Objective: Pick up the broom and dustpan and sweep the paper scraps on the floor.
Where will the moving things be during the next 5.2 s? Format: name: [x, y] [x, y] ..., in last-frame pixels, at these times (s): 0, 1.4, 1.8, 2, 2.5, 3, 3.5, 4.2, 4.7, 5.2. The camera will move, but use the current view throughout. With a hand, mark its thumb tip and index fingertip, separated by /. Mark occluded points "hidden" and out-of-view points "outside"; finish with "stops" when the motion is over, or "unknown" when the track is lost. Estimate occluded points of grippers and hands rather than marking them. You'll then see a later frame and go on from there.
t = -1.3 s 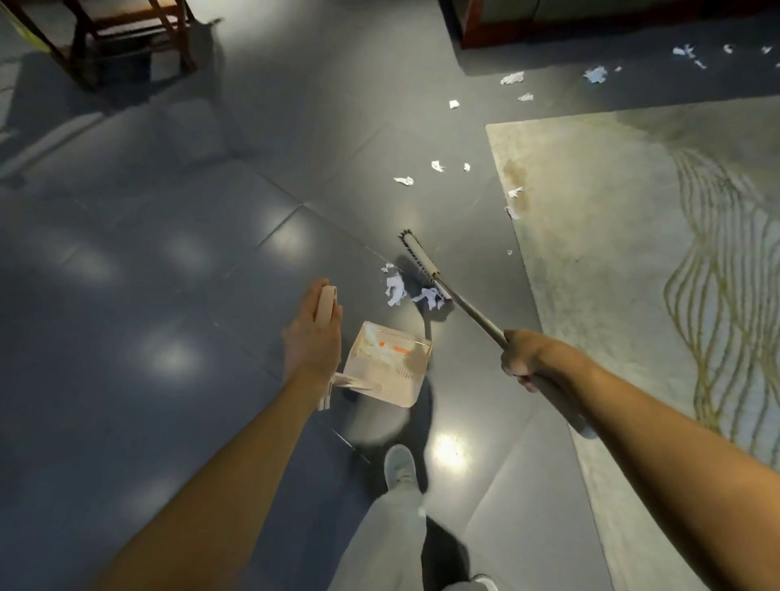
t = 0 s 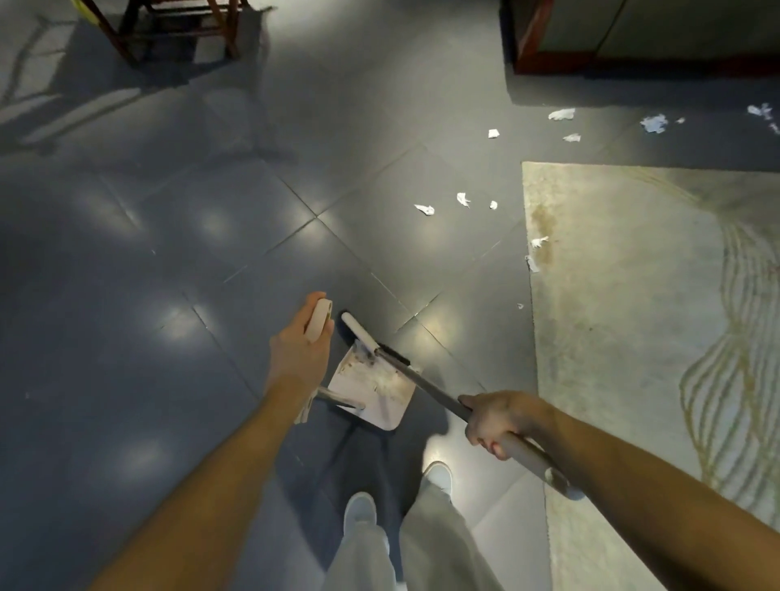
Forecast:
beige broom with metal shaft: [441, 397] [572, 280] [618, 244] [650, 210] [616, 201] [621, 194] [595, 163] [543, 107] [486, 97] [487, 96]
beige long-handled dustpan: [372, 388] [513, 225] [537, 195] [554, 179] [569, 154] [561, 151] [524, 130] [458, 80] [437, 57] [427, 64]
tiny paper scrap: [494, 205] [494, 205] [494, 205] [494, 205] [494, 205] [494, 205] [494, 205] [498, 183] hidden hidden
left hand: [326, 315]/[322, 296] [524, 157]/[533, 140] [540, 137]/[549, 121] [551, 114]/[556, 100] [569, 96]/[570, 81] [561, 103]/[565, 86] [513, 85]/[522, 65] [420, 48]/[429, 27] [433, 19]/[441, 1] [430, 21]/[439, 13]
right hand: [474, 440]/[463, 429] [587, 315]/[575, 305] [640, 274]/[621, 261] [669, 240]/[654, 231] [644, 225]/[623, 223] [645, 215]/[628, 207] [630, 181]/[599, 172] [561, 120]/[552, 124] [495, 102]/[492, 111] [485, 110]/[486, 115]

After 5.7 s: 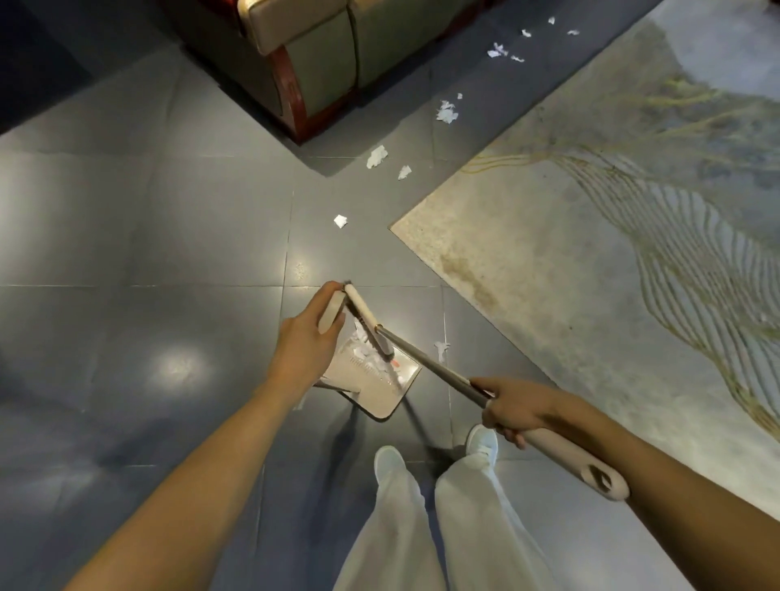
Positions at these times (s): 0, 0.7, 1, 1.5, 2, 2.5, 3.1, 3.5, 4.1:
beige broom with metal shaft: [453, 380] [497, 420] [454, 397] [410, 227] [376, 130] [355, 106] [417, 30] [375, 48] [353, 40]
beige long-handled dustpan: [372, 372] [403, 388] [378, 364] [328, 209] [295, 122] [270, 58] outside outside outside
left hand: [339, 310]/[344, 287] [398, 327]/[405, 300] [347, 301]/[351, 279] [270, 163]/[268, 144] [244, 66]/[243, 52] [247, 16]/outside outside outside outside
right hand: [483, 420]/[463, 385] [511, 469]/[499, 455] [475, 439]/[456, 410] [432, 246]/[415, 228] [398, 142]/[380, 146] [380, 112]/[364, 113] [430, 39]/[425, 40] [380, 55]/[379, 69] [353, 50]/[363, 53]

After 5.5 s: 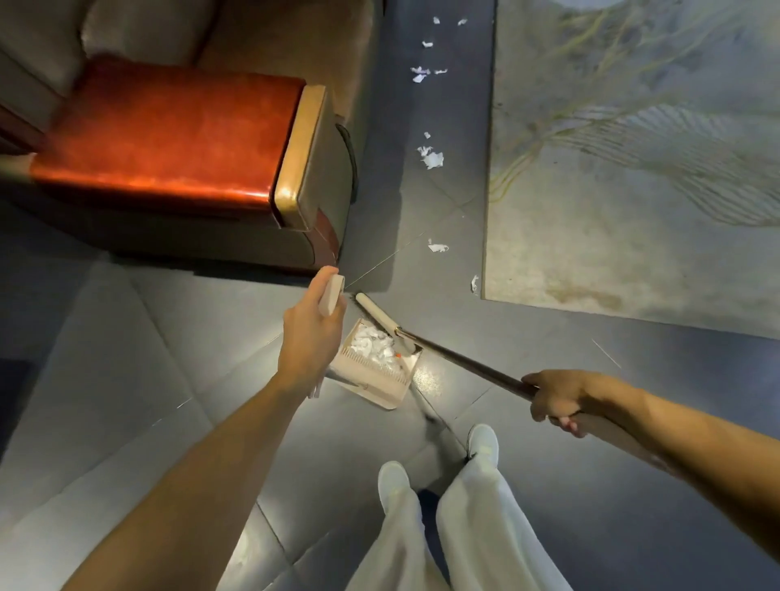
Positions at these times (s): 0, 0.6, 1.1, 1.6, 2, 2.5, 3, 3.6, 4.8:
beige broom with metal shaft: [485, 372] [588, 286] [595, 282] [563, 188] [522, 198] [532, 132] [519, 23] outside outside
beige long-handled dustpan: [375, 364] [486, 282] [514, 265] [497, 218] [460, 168] [460, 89] [472, 18] outside outside
left hand: [346, 293]/[335, 268] [454, 231]/[456, 207] [467, 212]/[462, 190] [448, 161]/[442, 144] [433, 100]/[430, 88] [432, 30]/[429, 22] outside outside outside
right hand: [547, 414]/[527, 403] [644, 321]/[621, 306] [658, 309]/[619, 293] [608, 214]/[592, 216] [566, 213]/[554, 216] [573, 144]/[558, 150] [550, 34]/[540, 41] outside/[530, 3] outside

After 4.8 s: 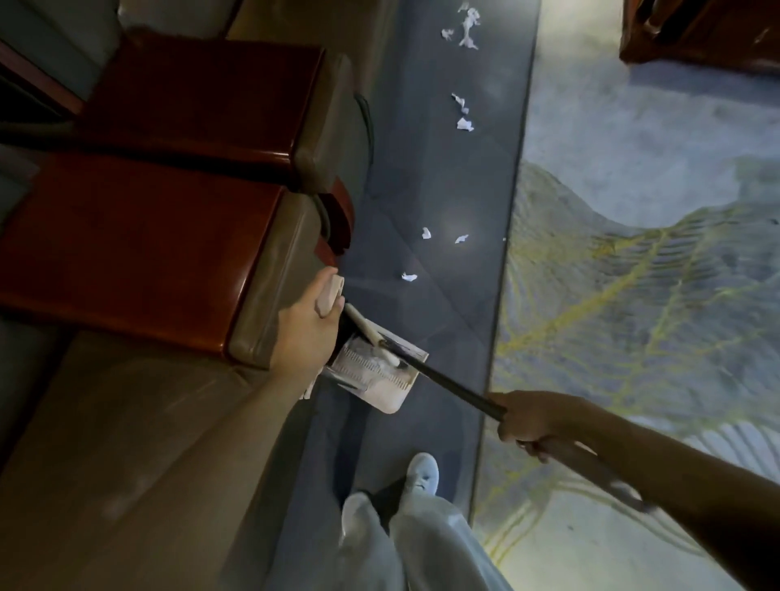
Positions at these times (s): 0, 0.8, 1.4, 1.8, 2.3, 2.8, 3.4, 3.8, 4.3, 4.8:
beige broom with metal shaft: [463, 392] [509, 213] [531, 214] [602, 176] [591, 178] [620, 99] outside outside outside outside
beige long-handled dustpan: [377, 369] [418, 228] [457, 165] [507, 142] [544, 125] [554, 66] outside outside outside outside
left hand: [338, 297]/[335, 271] [379, 162]/[375, 141] [438, 103]/[435, 86] [485, 81]/[482, 67] [522, 60]/[521, 46] [520, 4]/outside outside outside outside outside
right hand: [505, 431]/[489, 412] [540, 237]/[534, 240] [576, 235]/[551, 235] [639, 194]/[619, 177] [628, 193]/[603, 194] [655, 111]/[629, 108] outside outside outside outside

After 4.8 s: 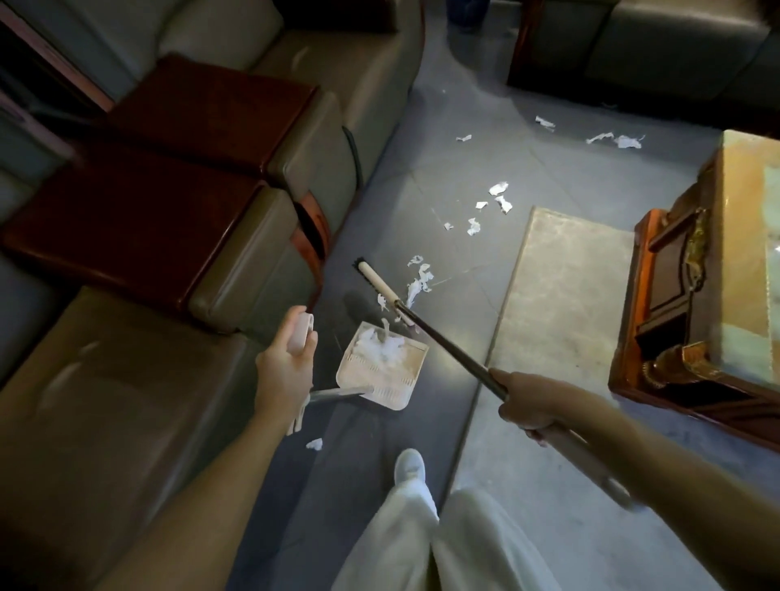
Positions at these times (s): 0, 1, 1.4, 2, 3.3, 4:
beige broom with metal shaft: [469, 364] [333, 562] outside outside [460, 260] [431, 286]
beige long-handled dustpan: [381, 366] outside outside outside [354, 328] [346, 305]
long crumpled paper strip: [417, 285] [417, 285] [417, 285] [417, 285] [401, 260] [381, 275]
left hand: [308, 333]/[304, 310] outside/[93, 563] outside [77, 589]/[83, 547] [298, 284]/[298, 265] [300, 282]/[294, 251]
right hand: [508, 404]/[486, 361] outside outside outside [488, 284]/[481, 276] [459, 308]/[450, 297]

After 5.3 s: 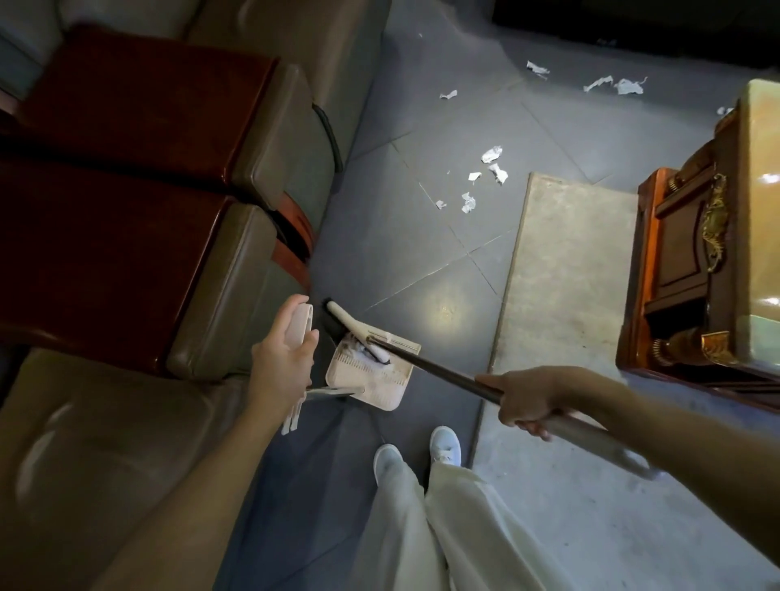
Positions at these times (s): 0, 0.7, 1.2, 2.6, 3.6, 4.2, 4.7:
beige broom with metal shaft: [457, 379] [529, 312] [560, 181] [599, 47] outside outside outside
beige long-handled dustpan: [372, 368] [403, 287] [446, 199] [536, 31] outside outside outside
left hand: [311, 329]/[309, 298] [354, 258]/[350, 226] [395, 160]/[402, 130] [498, 4]/outside outside outside outside
right hand: [508, 420]/[471, 382] [572, 359]/[544, 317] [594, 205]/[567, 193] [629, 59]/[609, 74] outside outside outside

